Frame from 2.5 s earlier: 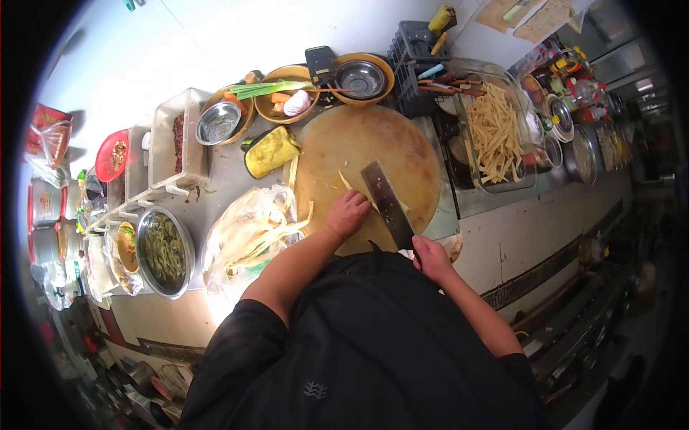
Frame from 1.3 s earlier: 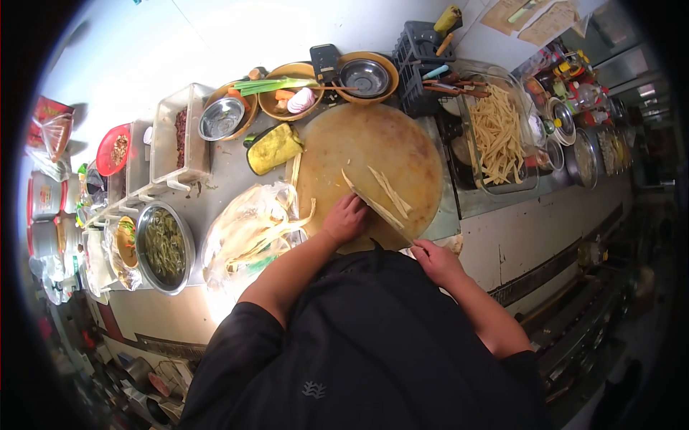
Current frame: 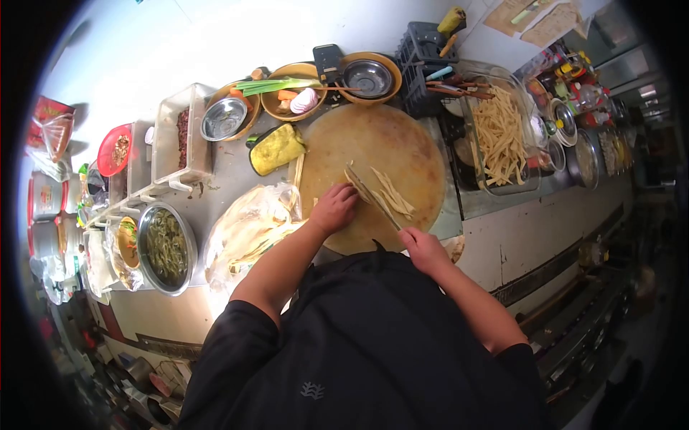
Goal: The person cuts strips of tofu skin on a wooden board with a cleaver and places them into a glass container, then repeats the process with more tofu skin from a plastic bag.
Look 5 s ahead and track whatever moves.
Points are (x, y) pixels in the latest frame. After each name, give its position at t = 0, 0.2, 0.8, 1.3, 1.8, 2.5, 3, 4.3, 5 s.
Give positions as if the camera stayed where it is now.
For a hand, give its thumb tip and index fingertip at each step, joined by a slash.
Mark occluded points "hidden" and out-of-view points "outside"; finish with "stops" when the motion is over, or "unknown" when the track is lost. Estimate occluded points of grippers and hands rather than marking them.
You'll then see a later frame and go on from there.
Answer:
steel cleaver: (378, 201) (376, 204) (393, 202) (391, 204) (393, 200) (400, 201) (405, 201) (385, 215) (371, 203)
short tofu skin strip: (354, 184) (353, 184) (367, 189) hidden hidden hidden hidden hidden hidden
long tofu skin strip: (298, 176) (298, 176) (298, 176) (298, 176) (305, 181) (354, 214) (348, 191) (344, 188) (336, 184)
left hand: (352, 209)/(358, 195) (352, 209)/(359, 195) (363, 221)/(373, 207) (317, 230)/(313, 213) (316, 184)/(317, 180) (352, 218)/(360, 205) (346, 203)/(353, 190) (364, 225)/(368, 204) (356, 222)/(359, 198)
right hand: (401, 234)/(402, 235) (400, 235)/(401, 235) (407, 230)/(409, 228) (418, 235)/(417, 239) (419, 231)/(418, 238) (426, 229)/(425, 245) (430, 233)/(430, 235) (409, 234)/(410, 235) (397, 227)/(398, 230)

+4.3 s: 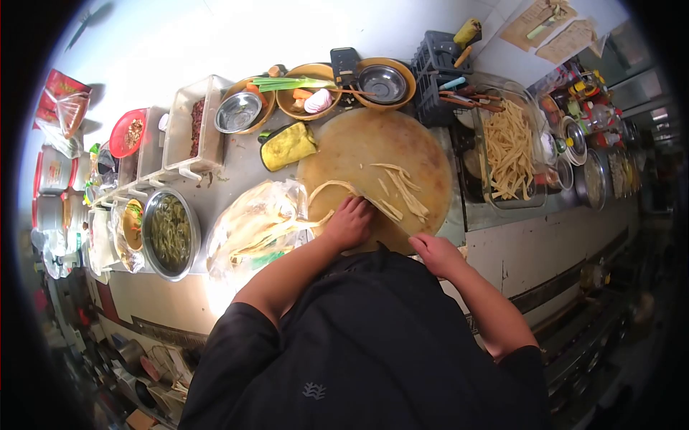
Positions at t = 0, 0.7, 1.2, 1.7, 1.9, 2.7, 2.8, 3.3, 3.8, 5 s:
steel cleaver: (389, 219) (376, 206) (407, 203) (400, 218) (398, 220) (393, 225) (389, 218) (387, 225) (381, 222) (436, 219)
long tofu skin strip: (351, 190) (343, 185) (353, 190) (375, 207) (372, 207) (366, 204) (364, 204) (357, 200) (357, 200) hidden
bunch of cut tofu skin: (405, 191) (405, 191) (405, 191) (405, 191) (405, 191) (405, 191) (405, 191) (405, 191) (405, 191) (437, 197)
left hand: (367, 228)/(373, 207) (361, 224)/(365, 201) (352, 197)/(356, 191) (368, 225)/(375, 210) (367, 226)/(374, 210) (364, 228)/(371, 212) (363, 228)/(371, 212) (353, 223)/(357, 204) (354, 222)/(359, 204) (412, 210)/(405, 178)
right hand: (411, 240)/(412, 241) (399, 232)/(401, 236) (428, 236)/(428, 238) (428, 249)/(428, 248) (427, 251)/(427, 250) (418, 245)/(419, 245) (418, 245)/(418, 245) (416, 249)/(417, 249) (409, 247)/(411, 247) (455, 247)/(445, 274)

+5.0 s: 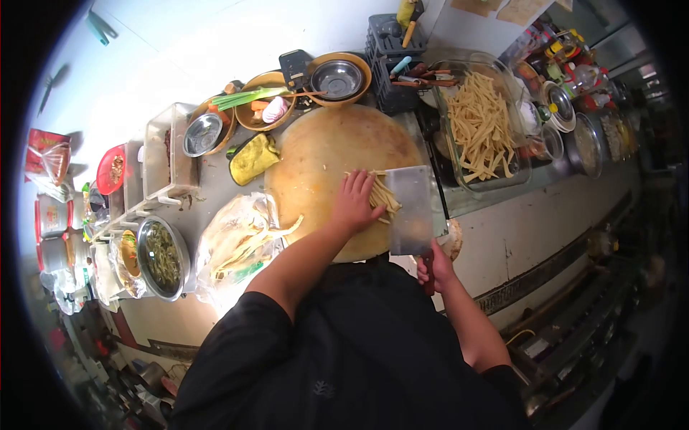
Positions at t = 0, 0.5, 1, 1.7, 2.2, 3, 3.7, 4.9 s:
steel cleaver: (410, 211) (439, 189) (535, 177) (389, 195) (382, 195) (384, 195) (388, 192) (387, 191)
bunch of cut tofu skin: (379, 195) (438, 170) (496, 119) hidden hidden hidden hidden hidden
long tofu skin strip: hidden hidden hidden hidden (260, 237) (218, 231) (303, 186) (319, 191)
left hand: (382, 205)/(370, 173) (441, 181)/(428, 143) (495, 130)/(493, 104) (294, 240)/(283, 225) (252, 235)/(251, 226) (231, 221)/(231, 212) (317, 196)/(308, 181) (357, 226)/(363, 220)
right hand: (434, 237)/(426, 267) (461, 224)/(451, 253) (538, 222)/(520, 237) (422, 228)/(421, 237) (411, 227)/(411, 233) stops

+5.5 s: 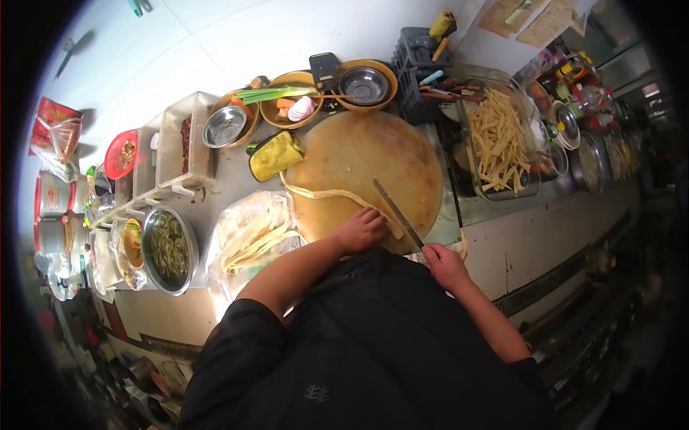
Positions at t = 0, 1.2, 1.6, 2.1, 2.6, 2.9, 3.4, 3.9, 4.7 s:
steel cleaver: (397, 213) (396, 223) (382, 211) (383, 217) (378, 214) (375, 211) (369, 204) (383, 207) (382, 236)
long tofu skin strip: (342, 193) (337, 194) (337, 194) (334, 194) (332, 194) (327, 192) (314, 193) (327, 201) (343, 209)
left hand: (378, 239)/(390, 227) (373, 237)/(375, 217) (369, 234)/(371, 214) (363, 229)/(364, 207) (361, 226)/(361, 205) (355, 220)/(354, 199) (341, 207)/(342, 193) (341, 213)/(348, 205) (354, 236)/(358, 225)
right hand: (424, 249)/(424, 250) (421, 245)/(421, 244) (413, 238)/(414, 238) (408, 239)/(410, 240) (403, 236)/(405, 237) (402, 235)/(404, 236) (399, 230)/(401, 233) (414, 236)/(415, 236) (411, 250)/(413, 249)

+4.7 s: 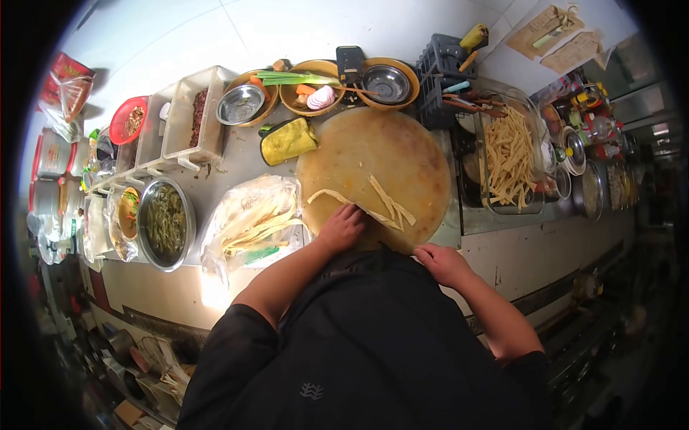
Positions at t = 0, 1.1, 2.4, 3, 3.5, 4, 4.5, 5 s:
steel cleaver: (389, 234) (365, 212) (350, 215) (346, 222) (347, 215) (440, 226) (407, 218) (537, 200)
long tofu skin strip: (351, 203) (334, 196) (324, 197) (324, 200) (325, 196) hidden hidden hidden
bunch of cut tofu skin: (392, 203) (392, 203) (392, 203) (392, 203) (392, 203) (387, 208) (421, 187) (549, 161)
left hand: (359, 232)/(364, 221) (345, 222)/(352, 209) (325, 214)/(330, 202) (323, 219)/(326, 205) (320, 219)/(322, 204) (362, 198)/(348, 170) (402, 210)/(389, 182) (531, 167)/(526, 140)
right hand: (416, 252)/(417, 252) (394, 237)/(397, 241) (383, 242)/(386, 247) (376, 239)/(381, 242) (380, 239)/(384, 241) (458, 254)/(448, 281) (425, 240)/(414, 263) (537, 240)/(514, 266)

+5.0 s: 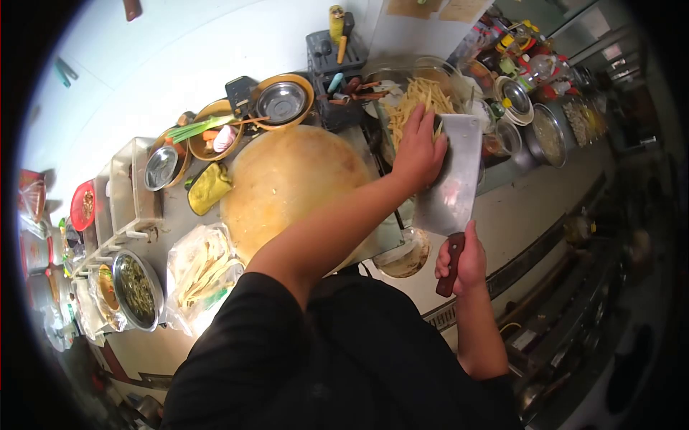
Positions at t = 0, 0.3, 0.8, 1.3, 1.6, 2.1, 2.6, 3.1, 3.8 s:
steel cleaver: (452, 177) (478, 189) (341, 219) (315, 217) (316, 217) (299, 223) (293, 217) (274, 229) (274, 229)
plastic bag of tofu skin: (202, 277) (202, 277) (202, 277) (200, 272) (199, 268) (193, 278) (197, 278) (184, 283) (172, 285)
left hand: (442, 138)/(428, 110) (433, 118)/(423, 104) (265, 245)/(260, 238) (225, 277)/(221, 270) (236, 277)/(230, 267) (222, 302)/(223, 301) (197, 341)/(193, 339) (179, 346)/(173, 351) (158, 327)/(144, 315)
right hand: (472, 220)/(448, 257) (489, 236)/(464, 267) (376, 254)/(379, 262) (348, 247)/(353, 250) (343, 248)/(352, 244) (336, 260)/(338, 236) (332, 257)/(329, 236) (210, 254)/(220, 242) (203, 257)/(200, 244)

